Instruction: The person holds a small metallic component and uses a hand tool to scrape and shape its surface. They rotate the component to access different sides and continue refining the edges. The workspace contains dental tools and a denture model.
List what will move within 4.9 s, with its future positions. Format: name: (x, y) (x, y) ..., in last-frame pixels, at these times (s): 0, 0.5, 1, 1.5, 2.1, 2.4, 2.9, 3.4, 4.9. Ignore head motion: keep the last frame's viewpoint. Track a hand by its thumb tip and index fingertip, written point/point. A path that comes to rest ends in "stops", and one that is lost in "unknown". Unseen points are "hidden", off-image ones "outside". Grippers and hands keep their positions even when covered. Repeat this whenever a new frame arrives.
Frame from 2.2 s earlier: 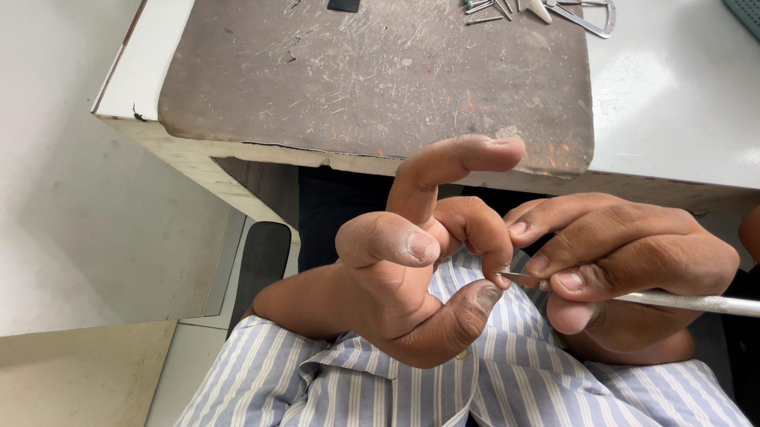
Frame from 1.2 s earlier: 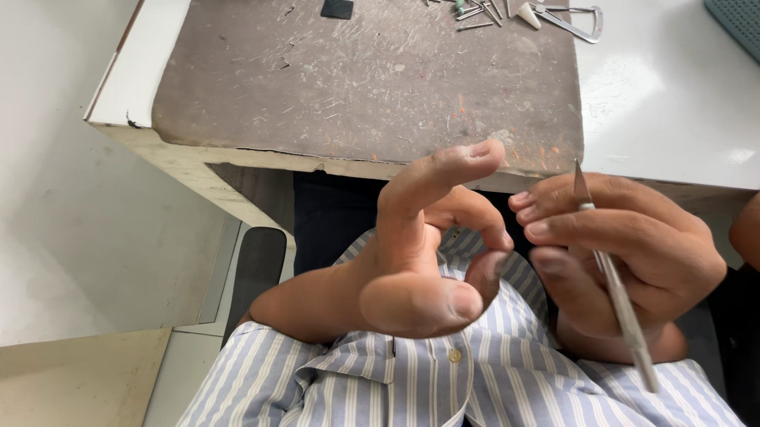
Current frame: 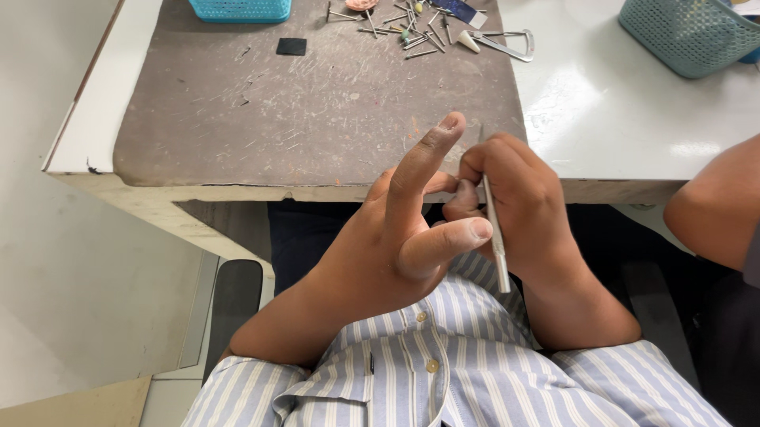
metal scalpel: (493, 216) (536, 236) (538, 101) (490, 27) (453, 72) (465, 80) (465, 80) (465, 80) outside
left hand: (470, 218)/(482, 227) (461, 263)/(399, 225) (346, 177)/(283, 151) (349, 187)/(301, 145) (352, 231)/(293, 156) (351, 197)/(295, 135) outside (429, 75)/(439, 47) (392, 31)/(394, 18)
right hand: (458, 185)/(472, 181) (502, 202)/(509, 191) (507, 76)/(510, 69) (477, 22)/(471, 14) (475, 45)/(451, 36) (469, 19)/outside (467, 5)/(495, 13) (448, 72)/(473, 65) (495, 6)/(496, 14)

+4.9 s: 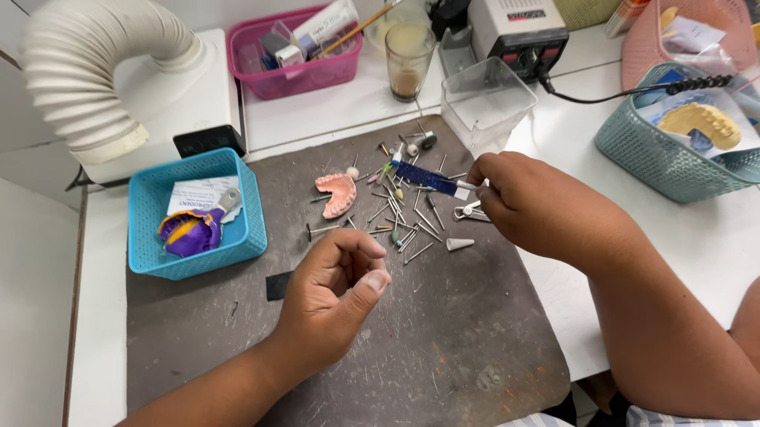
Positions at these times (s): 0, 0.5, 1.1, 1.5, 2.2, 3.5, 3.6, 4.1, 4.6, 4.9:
metal scalpel: (471, 186) (479, 192) (401, 233) (381, 249) (380, 293) (399, 253) (401, 255) (394, 259) (398, 250) (388, 242)
left hand: (383, 282)/(379, 259) (386, 292)/(386, 266) (382, 262)/(384, 248) (375, 260)/(376, 253) (390, 286)/(382, 279) (379, 327)/(382, 305) (384, 332)/(382, 305) (390, 324)/(389, 293) (402, 311)/(403, 291) (390, 299)/(392, 275)
right hand: (481, 192)/(482, 189) (485, 217)/(472, 191) (406, 253)/(397, 203) (394, 285)/(394, 241) (392, 271)/(405, 264) (438, 200)/(437, 207) (439, 200)/(434, 206) (413, 214)/(418, 219) (433, 194)/(430, 201) (407, 195)/(412, 198)

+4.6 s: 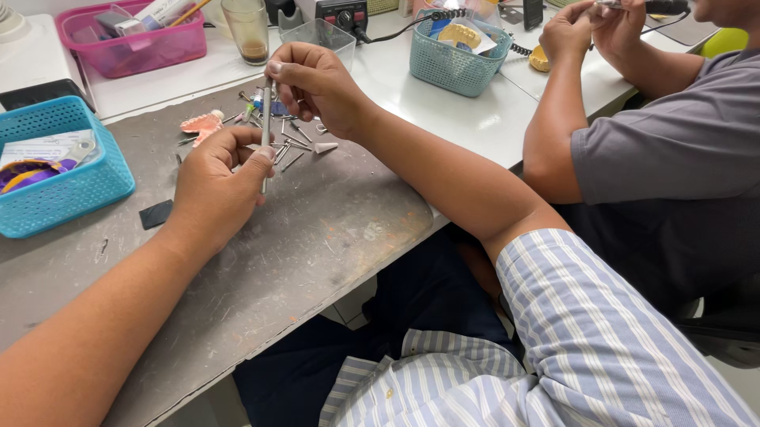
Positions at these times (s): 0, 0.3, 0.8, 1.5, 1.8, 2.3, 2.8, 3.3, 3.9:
metal scalpel: (266, 128) (255, 116) (261, 142) (269, 185) (280, 205) stops
left hand: (270, 150)/(271, 145) (256, 137)/(257, 126) (258, 143)/(250, 137) (261, 185)/(250, 171) (228, 158)/(220, 139) (213, 175)/(209, 133) (189, 128)/(176, 113) (222, 140)/(198, 119) (215, 137)/(198, 114)
right hand: (279, 65)/(281, 77) (253, 53)/(260, 62) (261, 55)/(251, 33) (270, 86)/(273, 71) (280, 140)/(288, 123) (284, 138)/(284, 135) (224, 138)/(233, 133) (232, 138)/(231, 123) (226, 132)/(234, 130)

